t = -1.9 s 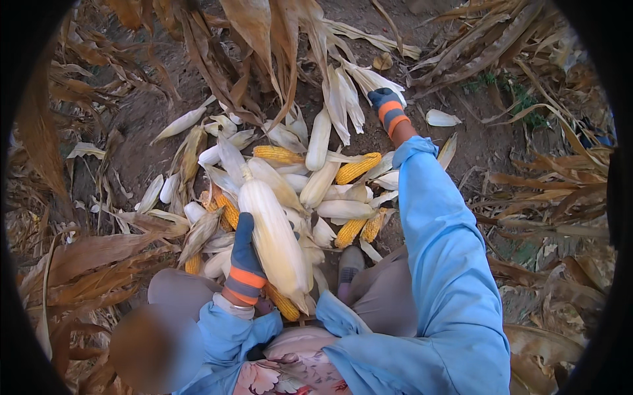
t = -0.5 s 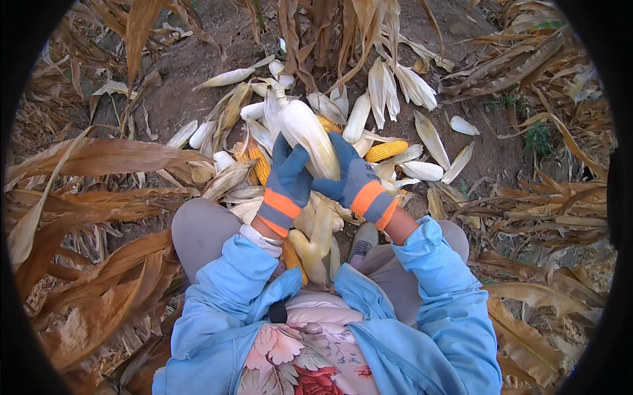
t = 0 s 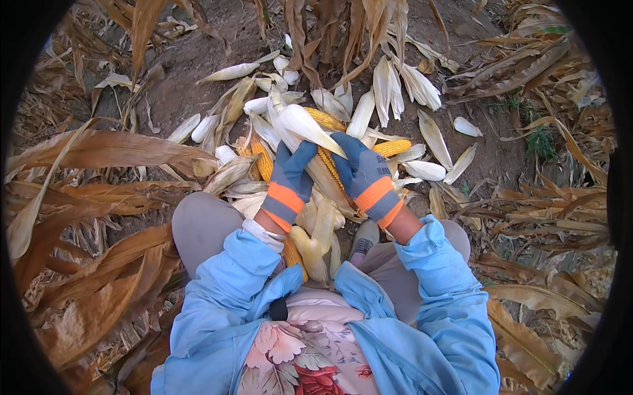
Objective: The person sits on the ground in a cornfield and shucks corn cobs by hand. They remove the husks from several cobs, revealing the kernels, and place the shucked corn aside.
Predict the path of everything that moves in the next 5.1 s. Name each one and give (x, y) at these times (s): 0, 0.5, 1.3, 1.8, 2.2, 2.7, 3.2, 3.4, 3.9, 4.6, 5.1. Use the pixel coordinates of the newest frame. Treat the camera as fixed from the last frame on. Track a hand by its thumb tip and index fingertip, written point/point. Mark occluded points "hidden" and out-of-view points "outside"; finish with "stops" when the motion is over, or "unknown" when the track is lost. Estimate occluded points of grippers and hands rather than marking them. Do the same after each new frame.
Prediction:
large yellow corn cob: (318, 160) (326, 175) (310, 170) (314, 180) (319, 184) (330, 197) (340, 208) (339, 208) (334, 211) (331, 196) (329, 185)
pale corn husk leaf: (311, 130) (355, 121) (349, 126) (321, 162) (318, 167) (362, 114) (351, 85) (398, 67) (460, 69) (420, 110) (404, 75)
left hand: (309, 143)/(306, 126) (320, 151)/(330, 146) (294, 140)/(307, 138) (295, 136)/(316, 133) (301, 144)/(320, 138) (325, 160)/(349, 168) (335, 173)/(360, 182) (328, 171)/(362, 179) (310, 168)/(375, 186) (319, 166)/(344, 169) (297, 158)/(322, 156)
right hand: (336, 158)/(337, 136) (379, 129)/(383, 112) (422, 127)/(422, 118) (385, 167)/(382, 132) (338, 167)/(335, 125) (350, 126)/(349, 114) (369, 107)/(354, 113) (384, 88)/(373, 108) (422, 86)/(425, 112) (412, 111)/(420, 116) (399, 84)/(416, 80)

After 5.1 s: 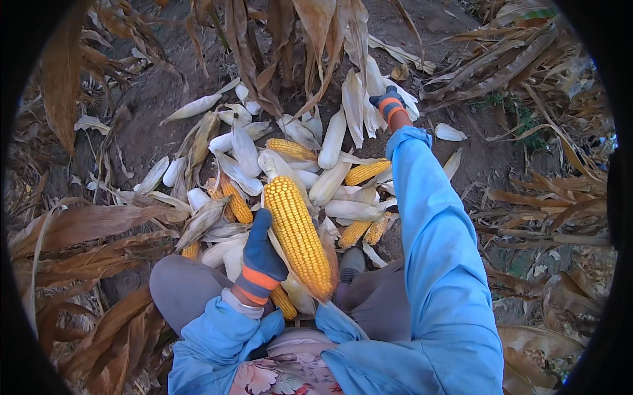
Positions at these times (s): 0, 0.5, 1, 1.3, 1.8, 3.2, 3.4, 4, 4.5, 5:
large yellow corn cob: (297, 235) (294, 221) (277, 209) (282, 219) (291, 221) (308, 262) (312, 263) (315, 278) (319, 260) (320, 261)
long yellowish corn husk leaf: hidden hidden (278, 205) (285, 211) (297, 211) (293, 217) (294, 144) (383, 96) (386, 144) hidden
left hand: (258, 212)/(287, 203) (251, 208)/(276, 192) (255, 210)/(268, 185) (260, 216)/(272, 191) (244, 207)/(274, 186) (302, 228)/(319, 224) (312, 240)/(330, 233) (292, 246)/(340, 247) (309, 234)/(334, 240) (324, 247)/(333, 229)
right hand: (369, 98)/(388, 90) (361, 107)/(363, 103) (297, 245)/(300, 195) (303, 250)/(305, 211) (311, 227)/(319, 218) (303, 212)/(289, 193) (314, 187)/(300, 174) (364, 149)/(350, 169) (412, 163)/(426, 144) (342, 199)/(345, 190)

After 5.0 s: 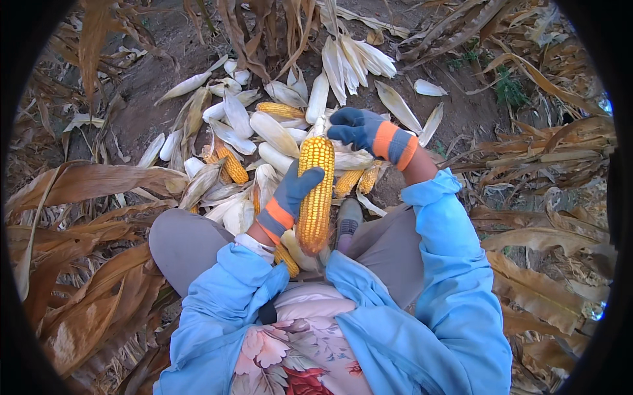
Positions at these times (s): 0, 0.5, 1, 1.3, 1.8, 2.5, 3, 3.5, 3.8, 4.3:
large yellow corn cob: (315, 194) (313, 198) (336, 154) (346, 148) (405, 120) (418, 127) (427, 132) stops
long yellowish corn husk leaf: hidden hidden hidden (311, 163) (311, 163) (311, 163) (311, 163) (292, 208) (279, 222) (279, 222)
left hand: (317, 170)/(325, 160) (321, 182)/(328, 170) (335, 196)/(336, 181) (333, 200)/(332, 187) (335, 213)/(336, 215) (338, 268)/(325, 256) (335, 259)/(335, 250) (331, 255)/(333, 243) (331, 253)/(332, 241) (328, 239)/(329, 228)
right hand: (330, 127)/(332, 125) (320, 122)/(318, 130) (368, 89)/(362, 96) (384, 83)/(374, 91) (433, 81)/(428, 84) (388, 99)/(388, 96) (308, 168)/(309, 163) (303, 178)/(309, 169) (309, 154)/(324, 149) (310, 138)/(323, 143)

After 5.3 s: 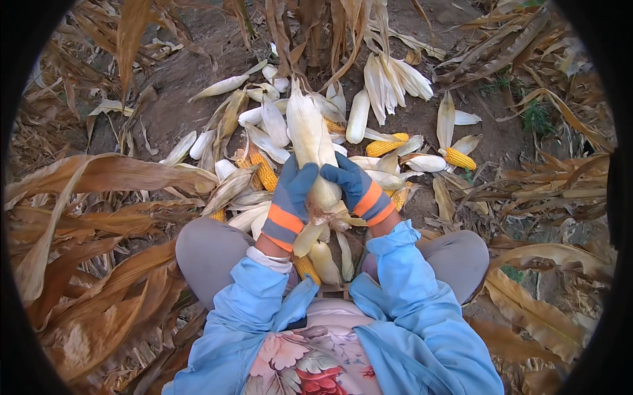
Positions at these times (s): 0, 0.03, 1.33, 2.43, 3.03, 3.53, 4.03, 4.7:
plump corn cob with pale inner husk: (314, 148) (312, 148) (323, 154) (323, 156) (329, 164) (326, 168) (323, 159) (329, 167)
left hand: (312, 167)/(316, 149) (313, 168)/(317, 149) (337, 179)/(322, 152) (321, 178)/(317, 152) (335, 176)/(328, 156) (316, 177)/(326, 154) (317, 174)/(320, 149) (323, 170)/(329, 153)
right hand: (326, 168)/(316, 149) (326, 168)/(317, 149) (333, 167)/(335, 149) (329, 184)/(333, 183) (331, 177)/(328, 164) (343, 173)/(331, 151) (341, 177)/(333, 158) (346, 171)/(339, 152)

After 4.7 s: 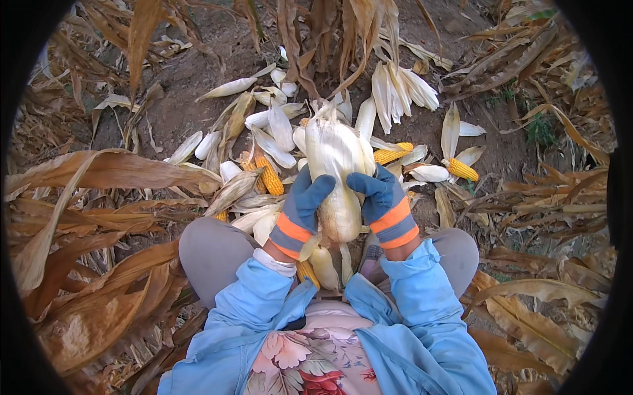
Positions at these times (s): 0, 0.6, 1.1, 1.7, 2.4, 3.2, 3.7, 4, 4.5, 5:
plump corn cob with pale inner husk: (335, 176) (333, 180) (331, 192) (309, 173) (326, 172) (359, 216) (367, 202) (368, 202) (363, 218) (377, 209)
bundle of cream outer corn husks: hidden (357, 162) (352, 182) (401, 152) (399, 103) (359, 113) (358, 97) (402, 78) (450, 83) (450, 86)
left hand: (329, 178)/(335, 161) (303, 174)/(330, 160) (275, 171)/(317, 150) (253, 167)/(282, 146) (314, 196)/(315, 162) (357, 234)/(363, 188) (366, 229)/(358, 174) (372, 225)/(364, 172) (358, 219)/(379, 205) (377, 231)/(380, 185)
right hand: (352, 181)/(345, 160) (360, 183)/(345, 160) (372, 171)/(355, 153) (443, 146)/(424, 130) (392, 152)/(388, 144) (380, 163)/(378, 143) (370, 135)/(371, 135) (397, 115)/(390, 121) (424, 111)/(419, 124) (449, 106)/(441, 115)

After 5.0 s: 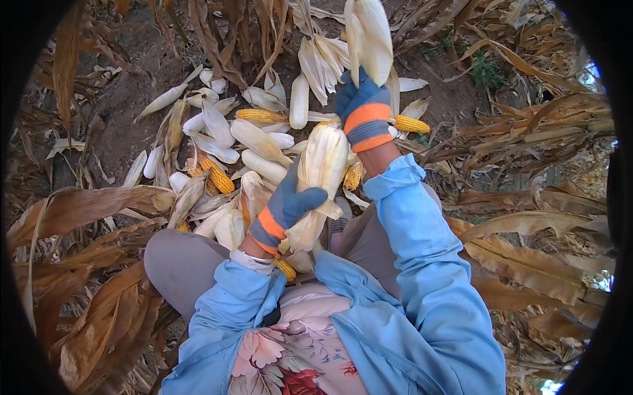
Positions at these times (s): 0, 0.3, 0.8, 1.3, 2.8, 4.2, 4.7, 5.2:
plump corn cob with pale inner husk: (318, 180) (298, 180) (292, 180) (294, 166) (283, 174) (284, 180) (299, 187) (283, 186)
bundle of cream outer corn husks: (369, 39) (413, 48) (395, 182) (385, 193) hidden hidden hidden hidden
left hand: (322, 201)/(318, 155) (308, 197)/(293, 158) (267, 171)/(299, 166) (271, 170)/(278, 144) (290, 169)/(284, 150) (282, 168)/(285, 152) (307, 179)/(303, 161) (276, 168)/(295, 170)
right hand: (374, 61)/(366, 71) (413, 72)/(414, 80) (414, 172)/(423, 157) (309, 167)/(311, 144) (296, 156)/(291, 143) (290, 159)/(293, 138) (324, 119)/(314, 103) (331, 112)/(326, 100)

